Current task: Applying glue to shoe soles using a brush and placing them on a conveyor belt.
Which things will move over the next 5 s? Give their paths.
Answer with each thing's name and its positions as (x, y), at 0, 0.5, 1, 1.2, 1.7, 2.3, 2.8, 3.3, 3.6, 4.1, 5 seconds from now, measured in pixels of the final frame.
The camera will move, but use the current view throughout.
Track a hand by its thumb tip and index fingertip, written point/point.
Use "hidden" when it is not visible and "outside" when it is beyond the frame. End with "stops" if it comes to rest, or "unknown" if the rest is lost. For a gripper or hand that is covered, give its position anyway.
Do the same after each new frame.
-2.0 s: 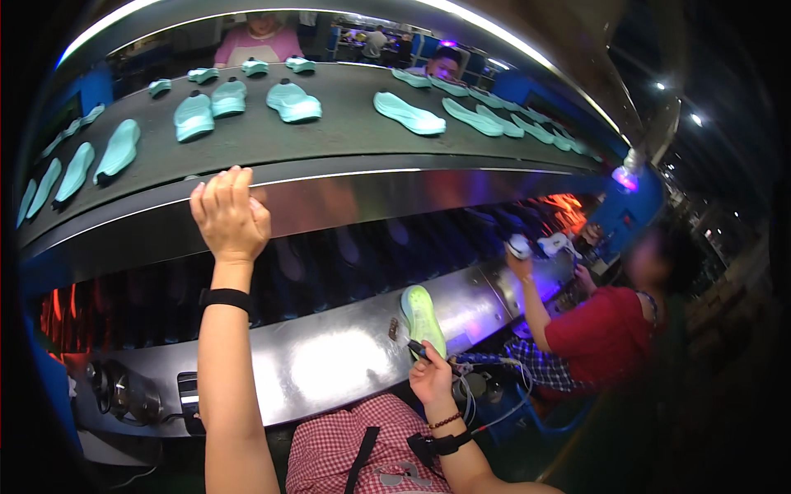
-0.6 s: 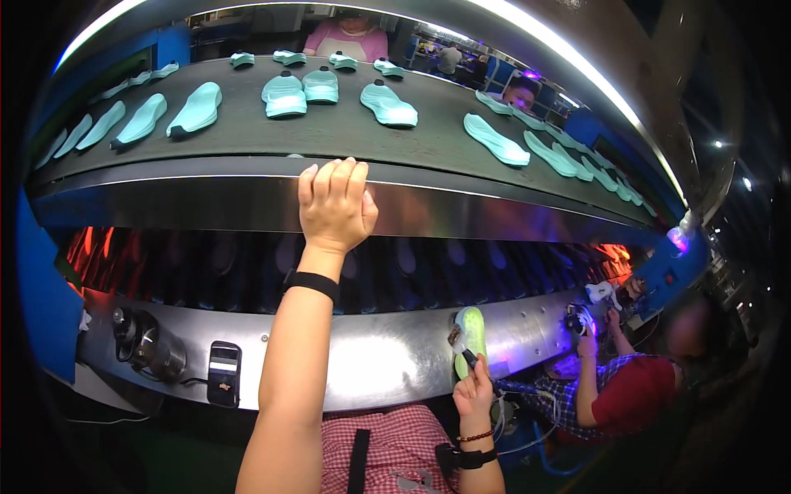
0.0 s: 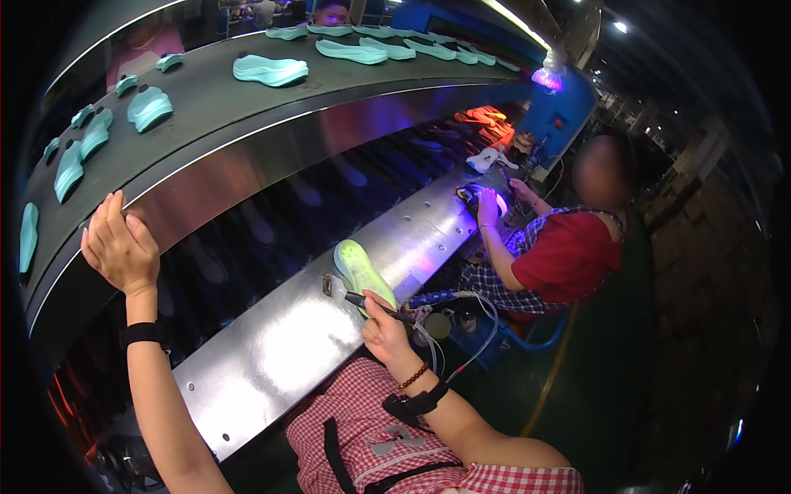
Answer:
black-handled glue brush: (358, 300) (368, 299) (374, 292) (382, 298) (396, 307) (393, 307) (387, 306) (392, 301) (387, 292) (394, 290) (380, 298)
turquoise shoe sole: (69, 169) (69, 169) (65, 167) (63, 166) (64, 172) (53, 172) (96, 131) (181, 98) (176, 98) (174, 115) (177, 111)
turquoise shoe sole: (96, 131) (96, 131) (96, 131) (96, 131) (96, 131) (96, 131) (135, 119) (218, 89) stops
turquoise shoe sole: (150, 107) (150, 107) (150, 107) (150, 107) (150, 107) (150, 107) (172, 94) (255, 72) stops
turquoise shoe sole: (271, 70) (271, 70) (271, 70) (271, 70) (271, 70) (271, 70) (271, 70) (309, 63) (297, 70) stops
left hand: (127, 217)/(116, 191) (135, 219)/(122, 195) (88, 152)/(76, 120) (63, 194)/(57, 174) (55, 192)/(55, 186) (69, 182)/(73, 159) (117, 163)/(125, 137) (232, 143)/(213, 112) (249, 140)/(212, 112) (185, 98)/(142, 95) (178, 115)/(162, 128)
right hand: (371, 302)/(364, 293) (382, 298)/(372, 291) (396, 295)/(386, 288) (403, 299)/(393, 293) (415, 307)/(407, 300) (410, 307)/(402, 301) (403, 306)/(396, 300) (410, 300)/(402, 293) (405, 295)/(398, 288) (413, 291)/(404, 284) (391, 301)/(384, 292)

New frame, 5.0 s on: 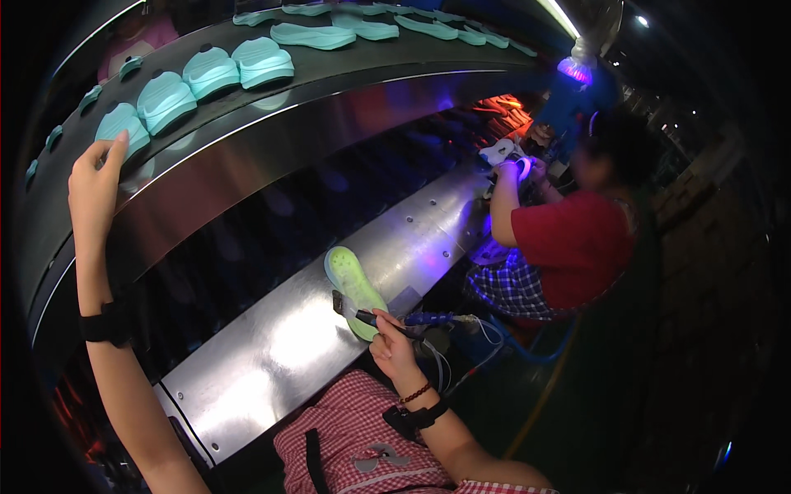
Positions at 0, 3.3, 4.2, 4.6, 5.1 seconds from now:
black-handled glue brush: (368, 317) (392, 312) (290, 368) (305, 424) (305, 428)
turquoise shoe sole: (121, 130) (90, 183) (279, 409) (248, 402) (262, 413)
left hand: (123, 133)/(115, 146) (84, 192)/(78, 190) (226, 405)/(268, 377) (209, 409)/(237, 379) (215, 410)/(249, 378)
right hand: (381, 320)/(374, 311) (402, 317)/(401, 303) (288, 370)/(279, 360) (298, 433)/(282, 424) (293, 436)/(276, 427)

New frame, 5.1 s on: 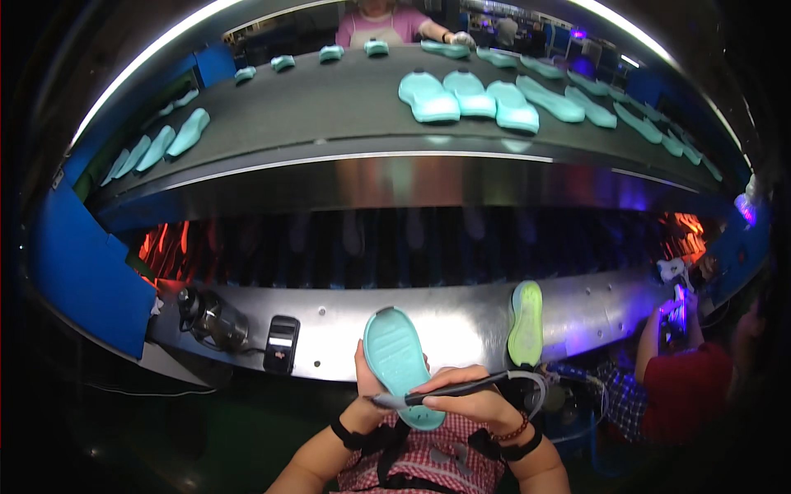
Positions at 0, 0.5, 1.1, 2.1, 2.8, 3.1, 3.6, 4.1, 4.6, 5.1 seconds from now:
black-handled glue brush: (442, 391) (448, 379) (449, 381) (474, 383) (459, 401) (458, 406) (466, 382) (460, 418) (477, 411) (484, 434)
turquoise shoe sole: (402, 366) (410, 364) (403, 362) (382, 342) (366, 341) (371, 339) (376, 327) (440, 343) (430, 384) (390, 377)
left hand: (362, 339)/(415, 335) (359, 342)/(413, 337) (351, 339)/(411, 335) (326, 329)/(397, 317) (300, 329)/(368, 307) (305, 327)/(376, 310) (309, 327)/(383, 299) (395, 347)/(426, 349) (393, 374)/(421, 376) (319, 325)/(382, 339)
right hand: (427, 392)/(419, 378) (439, 388)/(433, 375) (443, 391)/(435, 378) (456, 395)/(449, 377) (452, 407)/(444, 394) (449, 414)/(441, 397) (464, 388)/(456, 374) (449, 431)/(438, 416) (478, 423)/(464, 414) (481, 443)/(478, 429)

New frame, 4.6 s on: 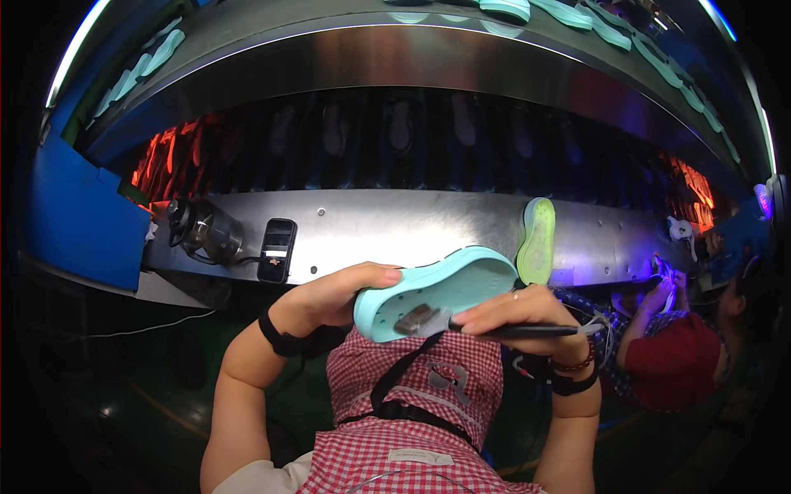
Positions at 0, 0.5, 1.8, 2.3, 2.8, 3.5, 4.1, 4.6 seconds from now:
black-handled glue brush: (488, 329) (495, 357) (467, 319) (449, 336) (451, 352) (480, 335) (485, 278) (530, 282)
turquoise shoe sole: (435, 291) (390, 282) (370, 251) (398, 230) (408, 225) (422, 292) (432, 271) (291, 120)
left hand: (394, 276)/(426, 282) (312, 219)/(384, 235) (297, 238)/(386, 211) (351, 255)/(381, 217) (347, 237)/(375, 207) (405, 272)/(425, 274) (400, 266)/(429, 262) (222, 138)/(287, 119)
right hand: (488, 343)/(474, 330) (491, 368)/(490, 350) (464, 327)/(458, 310) (440, 343)/(431, 330) (447, 367)/(434, 351) (479, 341)/(457, 335) (483, 281)/(474, 267) (547, 297)/(540, 281)

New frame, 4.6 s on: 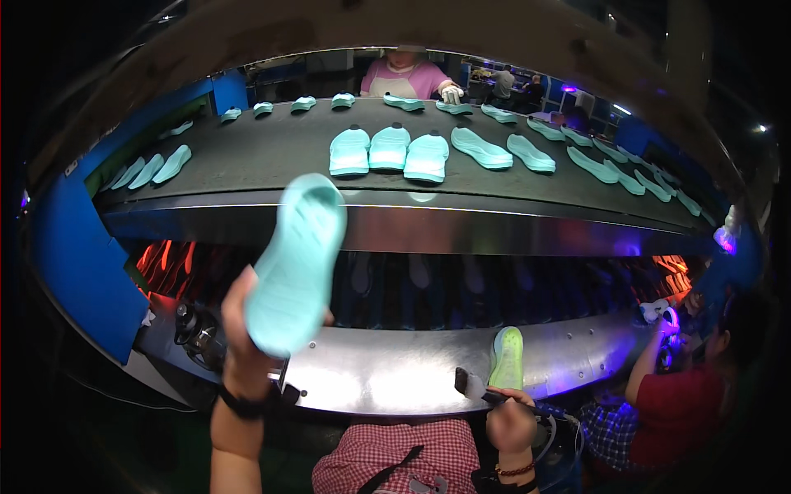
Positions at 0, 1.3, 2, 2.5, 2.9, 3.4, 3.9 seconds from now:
black-handled glue brush: (494, 396) (494, 395) (500, 398) (514, 399) (516, 391) (462, 401) (436, 389)
turquoise shoe sole: (297, 266) (215, 156) stops
turquoise shoe sole: (350, 152) (350, 152) (350, 152) (347, 146) (331, 198) (404, 404) (413, 411)
turquoise shoe sole: (389, 148) (401, 139) (424, 129) (439, 149) stops
turquoise shoe sole: (426, 157) (438, 148) (458, 144) (477, 159) stops
turquoise shoe sole: (481, 148) (481, 148) (492, 150) (518, 164) stops
left hand: (251, 278)/(300, 273) (409, 165)/(373, 142) (443, 158)/(425, 151) (359, 165)/(334, 148) (297, 191)/(297, 191) (368, 379)/(412, 385) (372, 388)/(414, 384)
right hand: (511, 406)/(503, 395) (503, 396)/(498, 390) (507, 398)/(502, 392) (521, 400)/(517, 393) (516, 396)/(520, 384) (463, 405)/(459, 393) (423, 390)/(422, 381)

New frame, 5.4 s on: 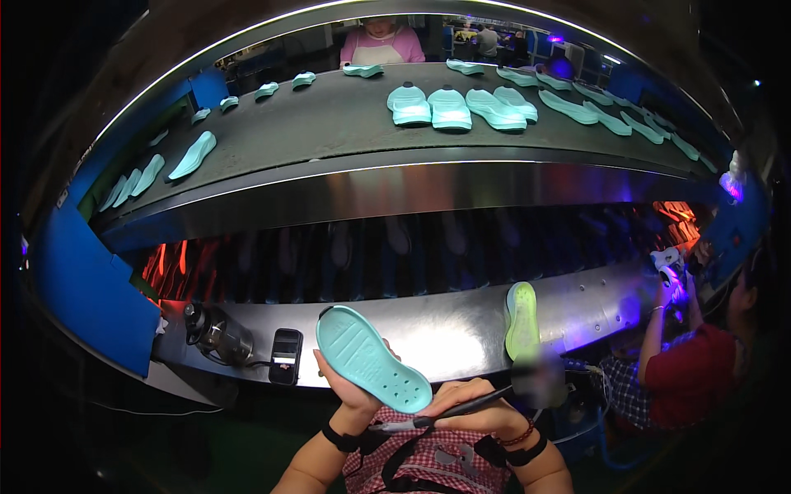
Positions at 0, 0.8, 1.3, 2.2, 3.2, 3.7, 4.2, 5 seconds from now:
black-handled glue brush: (439, 415) (453, 398) (450, 393) (459, 389) (457, 388) (465, 405) (471, 412) (486, 421)
turquoise shoe sole: (371, 359) (370, 356) (370, 359) (383, 348) (388, 329) (422, 330) (446, 376) (392, 366)
left hand: (317, 350)/(371, 331) (311, 350)/(369, 329) (309, 356)/(363, 332) (330, 358)/(381, 324) (356, 357)/(406, 341) (371, 338)/(417, 335) (421, 365)/(438, 367) (341, 330)/(390, 337)
right hand: (437, 424)/(426, 411) (439, 411)/(430, 396) (442, 402)/(437, 391) (454, 397)/(448, 384) (449, 395)/(444, 383) (454, 413)/(444, 401) (469, 422)/(453, 414) (475, 428)/(468, 412)

